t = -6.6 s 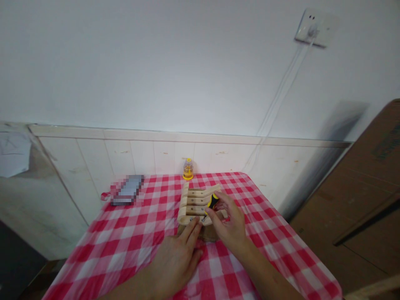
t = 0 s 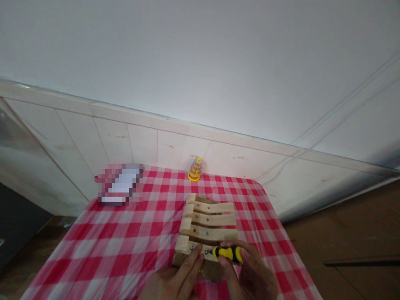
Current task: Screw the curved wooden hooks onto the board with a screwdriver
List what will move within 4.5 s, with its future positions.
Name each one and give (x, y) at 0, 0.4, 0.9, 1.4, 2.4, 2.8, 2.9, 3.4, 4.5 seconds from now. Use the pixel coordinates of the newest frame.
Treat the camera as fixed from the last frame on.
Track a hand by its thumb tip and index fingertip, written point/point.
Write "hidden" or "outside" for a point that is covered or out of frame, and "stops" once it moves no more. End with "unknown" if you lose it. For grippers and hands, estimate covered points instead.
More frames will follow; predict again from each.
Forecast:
yellow and black screwdriver: (226, 253) (226, 252) (226, 252) (225, 251) (224, 249) (224, 250) (224, 250) (228, 249) (198, 229)
right hand: (228, 257)/(241, 250) (228, 256)/(241, 249) (227, 258)/(241, 250) (226, 257)/(240, 251) (227, 255)/(234, 245) (225, 254)/(234, 247) (225, 253)/(235, 247) (228, 254)/(239, 244) (204, 231)/(200, 216)

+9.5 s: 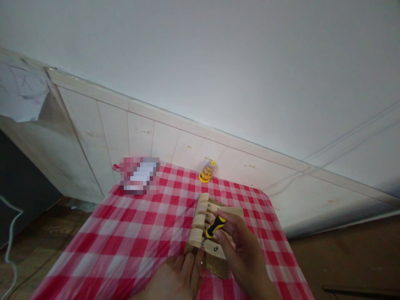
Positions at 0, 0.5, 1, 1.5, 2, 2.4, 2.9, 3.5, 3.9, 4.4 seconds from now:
yellow and black screwdriver: (214, 227) (214, 228) (214, 226) (215, 226) (215, 226) (238, 232) (240, 248) (240, 258) (237, 254) (235, 249)
right hand: (218, 230)/(217, 213) (217, 231)/(216, 216) (215, 228)/(216, 215) (214, 227)/(216, 213) (211, 228)/(215, 216) (235, 234)/(244, 221) (238, 249)/(244, 237) (242, 266)/(250, 252) (237, 258)/(246, 248) (237, 251)/(239, 238)

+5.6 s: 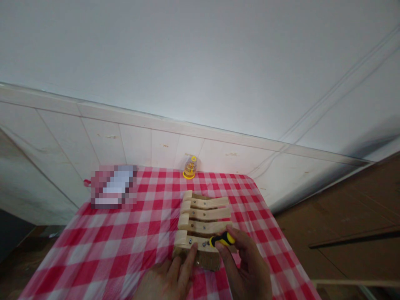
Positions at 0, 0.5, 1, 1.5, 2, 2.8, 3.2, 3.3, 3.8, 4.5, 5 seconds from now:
left hand: (177, 271)/(194, 248) (176, 272)/(194, 247) (178, 276)/(196, 257) (180, 283)/(201, 253) (183, 282)/(203, 254) (182, 276)/(198, 251) (183, 275)/(199, 252) (183, 275)/(199, 252) (182, 276)/(200, 252) (178, 278)/(199, 253) (181, 275)/(199, 251)

